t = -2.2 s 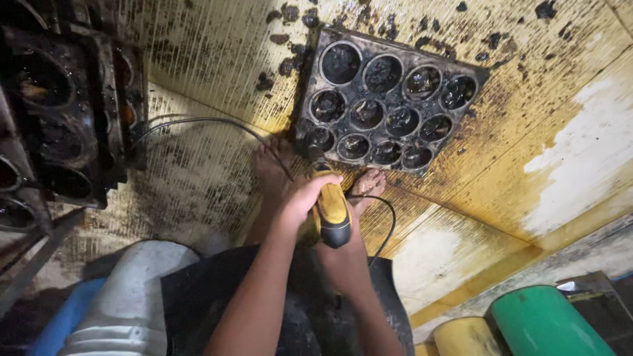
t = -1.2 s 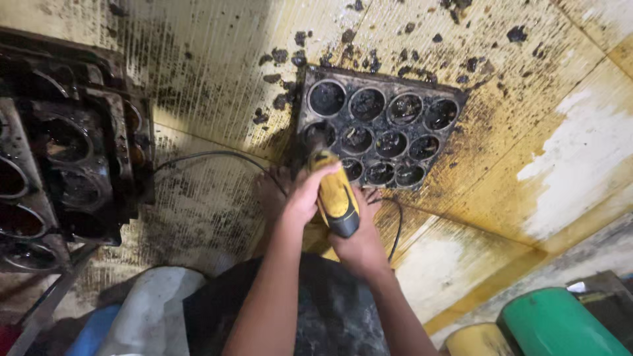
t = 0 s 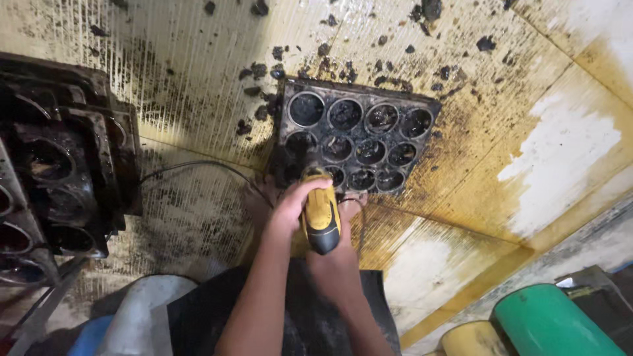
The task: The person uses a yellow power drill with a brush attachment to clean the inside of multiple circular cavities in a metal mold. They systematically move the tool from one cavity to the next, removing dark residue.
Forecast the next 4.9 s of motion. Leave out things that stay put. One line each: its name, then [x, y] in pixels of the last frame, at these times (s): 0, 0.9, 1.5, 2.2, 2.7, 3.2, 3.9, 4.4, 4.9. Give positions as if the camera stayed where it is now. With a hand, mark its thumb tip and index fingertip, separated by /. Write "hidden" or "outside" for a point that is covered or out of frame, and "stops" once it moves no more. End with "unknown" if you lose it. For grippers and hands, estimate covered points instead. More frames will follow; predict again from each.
yellow power drill: [319, 211] [356, 206] [381, 224] [376, 225] [416, 222] [416, 215] [415, 216] [430, 200] [431, 194]
left hand: [325, 184]/[327, 187] [361, 182]/[358, 187] [386, 200]/[382, 199] [387, 195]/[385, 195] [428, 197]/[420, 196] [419, 194]/[411, 195] [421, 195]/[417, 197] [432, 167]/[420, 171] [431, 163]/[416, 168]
right hand: [319, 248]/[342, 213] [340, 229]/[364, 198] [373, 265]/[388, 223] [371, 249]/[396, 219] [406, 256]/[425, 222] [403, 252]/[412, 230] [403, 254]/[415, 230] [421, 237]/[431, 207] [425, 229]/[432, 204]

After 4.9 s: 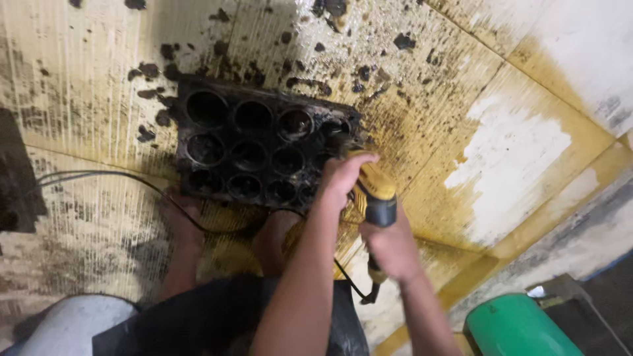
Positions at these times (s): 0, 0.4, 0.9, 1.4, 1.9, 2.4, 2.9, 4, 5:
yellow power drill: [375, 185] [378, 180] [342, 181] [363, 168] [346, 175] [307, 166] [310, 163] [278, 159] [280, 153]
left hand: [375, 152]/[363, 159] [380, 153]/[374, 151] [347, 148]/[342, 150] [360, 139]/[353, 150] [350, 147]/[348, 153] [312, 134]/[314, 135] [313, 130]/[317, 136] [274, 128]/[279, 132] [280, 117]/[285, 121]
right hand: [365, 222]/[373, 195] [366, 218]/[374, 202] [332, 224]/[351, 173] [342, 216]/[348, 207] [329, 222]/[340, 190] [292, 204]/[313, 156] [299, 198]/[319, 165] [264, 202]/[277, 166] [265, 207]/[287, 168]

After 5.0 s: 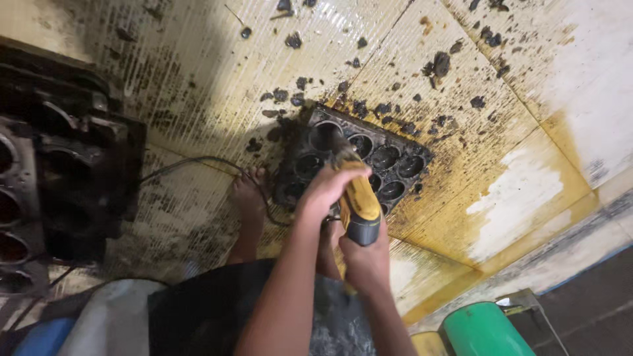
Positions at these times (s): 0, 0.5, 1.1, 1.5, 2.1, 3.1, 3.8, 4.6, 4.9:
yellow power drill: [360, 198] [375, 179] [363, 187] [372, 271] [374, 287] [374, 273] [361, 277] [361, 272] [356, 276]
metal twelve-cavity mold with reddish-brown residue: [16, 208] outside outside [163, 209] [377, 210] stops
left hand: [367, 170]/[362, 169] [39, 224]/[22, 225] outside [71, 253]/[72, 250] [266, 198]/[241, 183] [380, 249]/[366, 247] [365, 255]/[360, 253] [364, 243]/[357, 240] [361, 242]/[353, 241]
right hand: [347, 241]/[364, 211] [370, 220]/[369, 201] [356, 229]/[354, 219] [373, 316]/[365, 295] [369, 324]/[372, 312] [363, 307]/[373, 279] [348, 313]/[374, 276] [349, 300]/[364, 266] [349, 299]/[362, 266]

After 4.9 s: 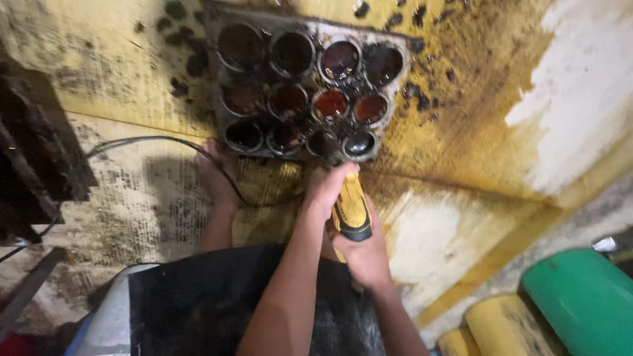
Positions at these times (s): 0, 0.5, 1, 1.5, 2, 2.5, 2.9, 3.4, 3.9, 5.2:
yellow power drill: [351, 205] [349, 204] [345, 202] [359, 201] [360, 204] [317, 198] [321, 194] [321, 193] [328, 193] [320, 200]
left hand: [352, 162]/[346, 166] [353, 168]/[350, 170] [357, 174]/[347, 178] [360, 164]/[353, 171] [364, 169]/[358, 170] [319, 166]/[320, 171] [326, 163]/[324, 165] [321, 160]/[321, 170] [330, 162]/[326, 167] [322, 160]/[323, 168]
right hand: [337, 232]/[353, 190] [331, 235]/[351, 191] [327, 233]/[345, 201] [338, 229]/[352, 200] [340, 235]/[357, 196] [297, 235]/[327, 189] [302, 229]/[323, 185] [298, 227]/[320, 182] [302, 228]/[321, 193] [300, 227]/[324, 184]

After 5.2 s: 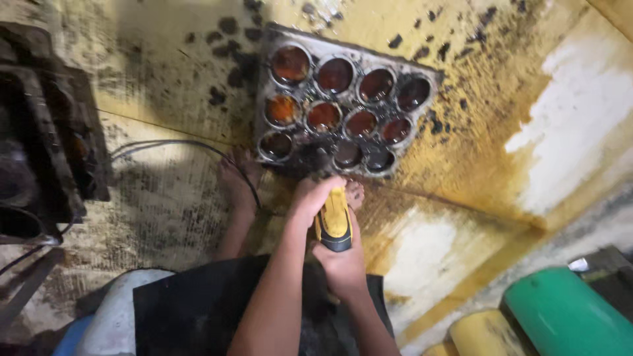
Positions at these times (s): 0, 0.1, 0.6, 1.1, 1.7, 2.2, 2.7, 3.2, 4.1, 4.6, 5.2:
yellow power drill: [334, 215] [337, 209] [336, 209] [311, 203] [305, 199] [317, 198] [323, 174] [332, 169] [310, 168] [324, 161] [316, 171]
left hand: [338, 176]/[335, 183] [341, 175]/[335, 184] [339, 181]/[327, 183] [309, 170]/[309, 173] [310, 163]/[311, 168] [316, 156]/[317, 158] [326, 136]/[324, 146] [328, 137]/[319, 148] [313, 131]/[313, 140] [323, 131]/[317, 143] [324, 130]/[321, 143]
right hand: [317, 241]/[340, 200] [316, 239]/[339, 203] [315, 245]/[334, 211] [291, 241]/[316, 193] [287, 230]/[311, 190] [292, 240]/[325, 181] [302, 211]/[335, 158] [306, 206]/[321, 182] [296, 203]/[321, 155] [299, 202]/[321, 160] [298, 199]/[326, 153]

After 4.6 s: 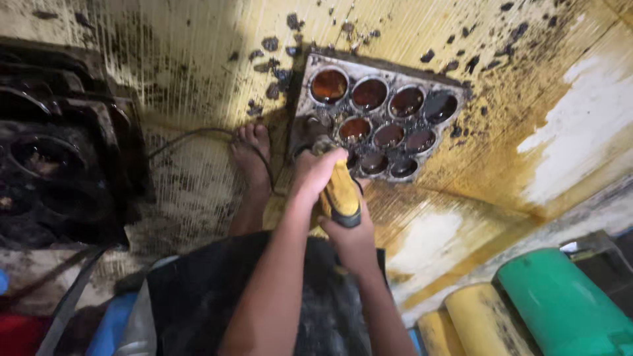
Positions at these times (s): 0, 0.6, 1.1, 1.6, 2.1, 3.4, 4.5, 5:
yellow power drill: [340, 188] [334, 199] [336, 199] [342, 194] [341, 201] [369, 210] stops
left hand: [341, 160]/[333, 168] [342, 161]/[338, 169] [343, 165]/[336, 173] [343, 160]/[337, 170] [340, 168]/[337, 174] [372, 171]/[365, 173] [369, 175]/[363, 184] [372, 178]/[362, 184]
right hand: [319, 228]/[339, 188] [319, 227]/[344, 184] [319, 228]/[337, 194] [320, 226]/[339, 189] [320, 234]/[336, 191] [351, 240]/[371, 196] [348, 241]/[368, 202] [346, 240]/[359, 212]

